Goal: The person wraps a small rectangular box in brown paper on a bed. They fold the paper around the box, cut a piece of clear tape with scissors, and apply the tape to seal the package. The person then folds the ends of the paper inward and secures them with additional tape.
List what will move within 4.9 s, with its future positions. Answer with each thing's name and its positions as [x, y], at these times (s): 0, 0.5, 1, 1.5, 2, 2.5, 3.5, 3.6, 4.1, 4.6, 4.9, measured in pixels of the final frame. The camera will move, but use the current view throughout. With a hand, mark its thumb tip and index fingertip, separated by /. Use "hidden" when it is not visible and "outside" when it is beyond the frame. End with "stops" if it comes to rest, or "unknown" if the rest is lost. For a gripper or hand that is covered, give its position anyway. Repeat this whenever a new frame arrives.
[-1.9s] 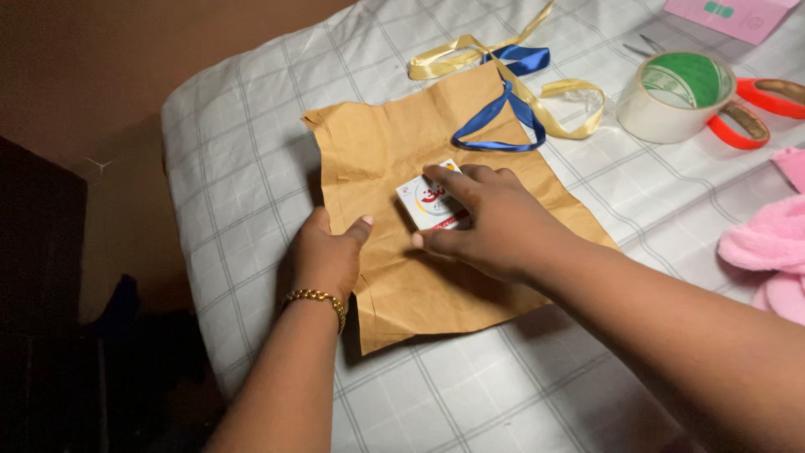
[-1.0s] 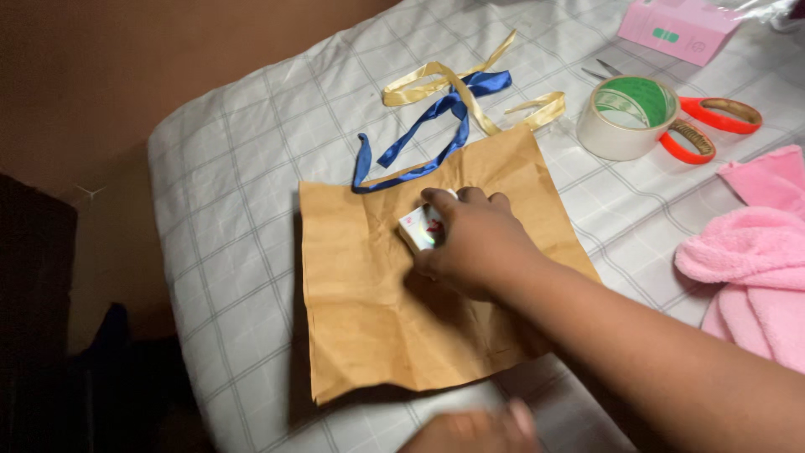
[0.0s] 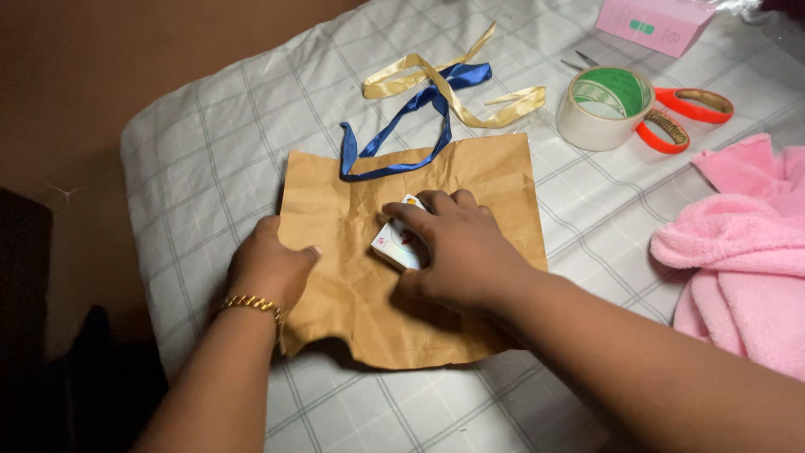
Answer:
brown wrapping paper: [402, 258] [383, 282] [375, 298] [397, 290] [397, 290] [388, 309] [386, 298] [387, 295] [409, 278] [409, 291] [423, 302]
small white and red box: [405, 233] [392, 232] [395, 242] [411, 256] [397, 262] [378, 269] [371, 266] [374, 262] [370, 265] [370, 256] [376, 241]
blue and gold satin ribbons: [434, 98] [434, 98] [434, 98] [449, 107] [462, 67] [467, 98] stops
left hand: [317, 250]/[282, 222] [331, 175]/[358, 145] [365, 180]/[375, 153] [422, 252]/[404, 212] [411, 259]/[398, 222] [324, 245]/[282, 213] [309, 266]/[319, 249] [315, 263]/[324, 247] [343, 260]/[335, 239] [323, 215]/[334, 225] [356, 205]/[346, 223]
right hand: [405, 286]/[385, 204] [384, 276]/[389, 197] [385, 266]/[400, 190] [462, 190]/[439, 127] [505, 46]/[498, 10] [385, 264]/[382, 219] [370, 307]/[376, 217] [369, 304]/[370, 217] [365, 304]/[375, 218] [361, 296]/[360, 213] [393, 276]/[376, 222]

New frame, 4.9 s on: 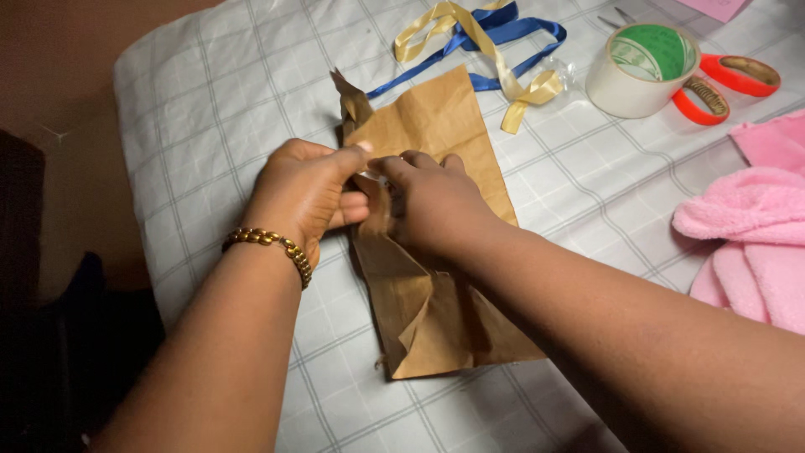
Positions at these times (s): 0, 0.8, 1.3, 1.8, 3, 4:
brown wrapping paper: [428, 252] [439, 244] [445, 234] [445, 233] [439, 227] [442, 225]
small white and red box: [384, 186] [423, 200] stops
left hand: [366, 144]/[353, 166] [400, 218]/[379, 175] [426, 222]/[399, 181] [425, 226]/[401, 184] [360, 200]/[342, 178] [402, 183]/[356, 186]
right hand: [398, 225]/[383, 170] [360, 138]/[382, 154] [352, 121]/[372, 106] [347, 115]/[356, 106] [419, 214]/[451, 195] [399, 291]/[437, 281]

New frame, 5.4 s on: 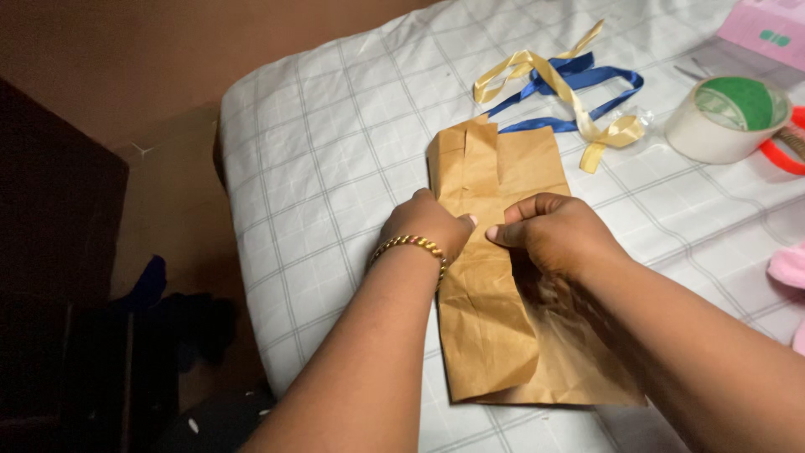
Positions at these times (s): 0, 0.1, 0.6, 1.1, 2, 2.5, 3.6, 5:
brown wrapping paper: [503, 271] [503, 266] [504, 267] [516, 261] [516, 263] [521, 273] [524, 266] [482, 235]
left hand: [473, 219]/[430, 206] [474, 219]/[429, 201] [485, 228]/[460, 175] [487, 226]/[460, 178] [490, 230]/[462, 180] [489, 241]/[521, 211] [504, 243]/[500, 204] [497, 185]/[480, 185]
right hand: [488, 227]/[502, 224] [491, 229]/[504, 223] [495, 235]/[519, 212] [493, 297]/[515, 293] [567, 215]/[590, 208] [532, 223]/[538, 228] [540, 228]/[543, 224] [460, 274]/[472, 255]

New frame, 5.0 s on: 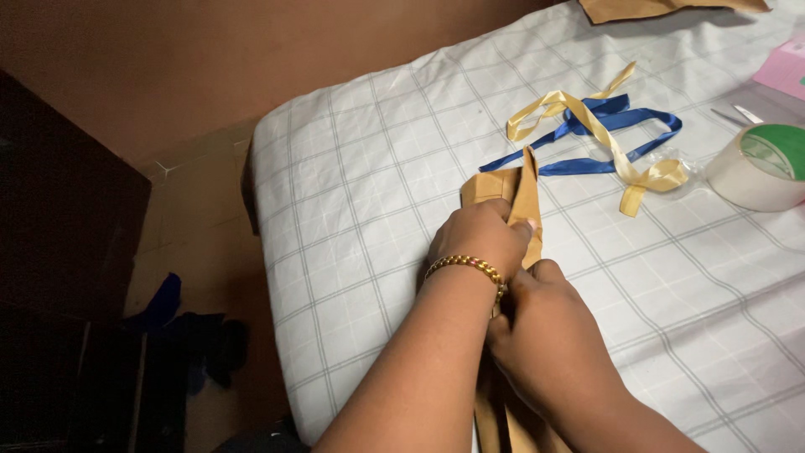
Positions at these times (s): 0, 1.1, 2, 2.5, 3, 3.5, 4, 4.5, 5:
brown wrapping paper: [513, 277] [502, 273] [514, 298] [545, 295] [542, 284] [541, 291] stops
left hand: [530, 228]/[510, 225] [495, 173]/[480, 171] [491, 285]/[463, 261] [529, 281]/[505, 255] [570, 362]/[524, 354] [558, 396]/[533, 402] [509, 269]/[479, 253] [534, 271]/[491, 255] [540, 322]/[508, 336]
right hand: [490, 315]/[502, 296] [502, 316]/[501, 261] [532, 285]/[513, 258] [550, 299]/[562, 257] [538, 288]/[553, 246] [530, 301]/[554, 255] [535, 303]/[534, 227] [537, 303]/[513, 217] [528, 305]/[512, 216]

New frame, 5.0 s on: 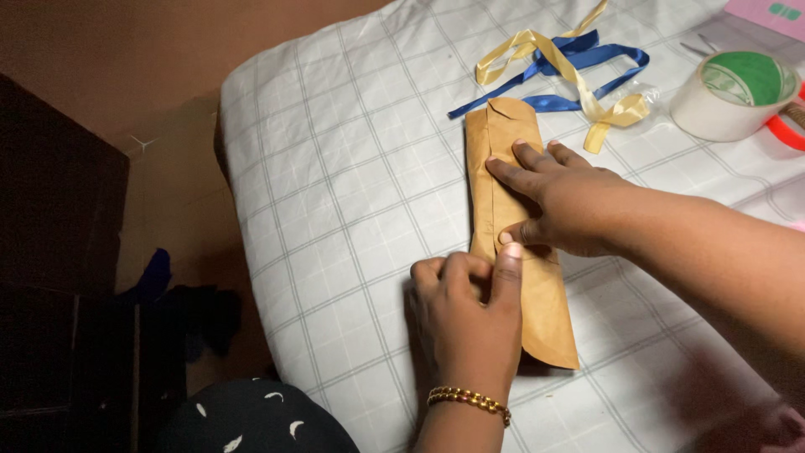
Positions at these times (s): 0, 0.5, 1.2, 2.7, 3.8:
brown wrapping paper: [516, 233] [516, 228] [516, 232] [511, 242] [540, 227]
left hand: [518, 256]/[488, 274] [516, 302]/[500, 279] [520, 296]/[478, 260] [527, 205]/[497, 182] [600, 137]/[579, 151]
right hand: [508, 245]/[490, 159] [502, 240]/[489, 154] [499, 246]/[486, 154] [560, 187]/[561, 86] outside

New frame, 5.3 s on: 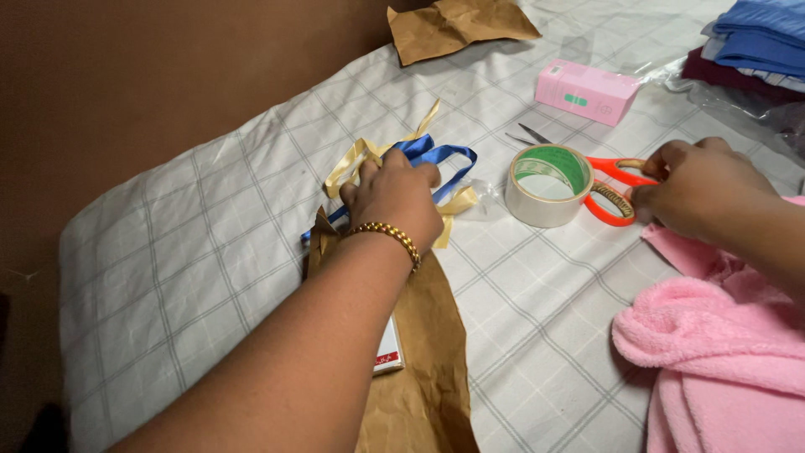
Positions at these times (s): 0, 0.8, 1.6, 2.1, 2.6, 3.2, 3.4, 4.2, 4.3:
orange-handled scissors: [601, 176] [598, 179] [717, 38] [592, 52] [570, 101] [547, 143] stops
piece of clear tape: [484, 198] [484, 198] [459, 194] [461, 189] [456, 191] stops
left hand: [421, 215]/[435, 184] [398, 191]/[411, 187] [424, 186]/[427, 182] [432, 188]/[425, 188] [427, 189]/[424, 186] [428, 194]/[431, 175] [434, 195]/[430, 188] stops
right hand: [634, 208]/[655, 170] [611, 213]/[652, 179] [660, 62]/[639, 103] [606, 86]/[601, 45] [671, 108]/[576, 45] [633, 167]/[563, 96] [621, 176]/[559, 107] [602, 165]/[563, 118] [608, 153]/[582, 118]

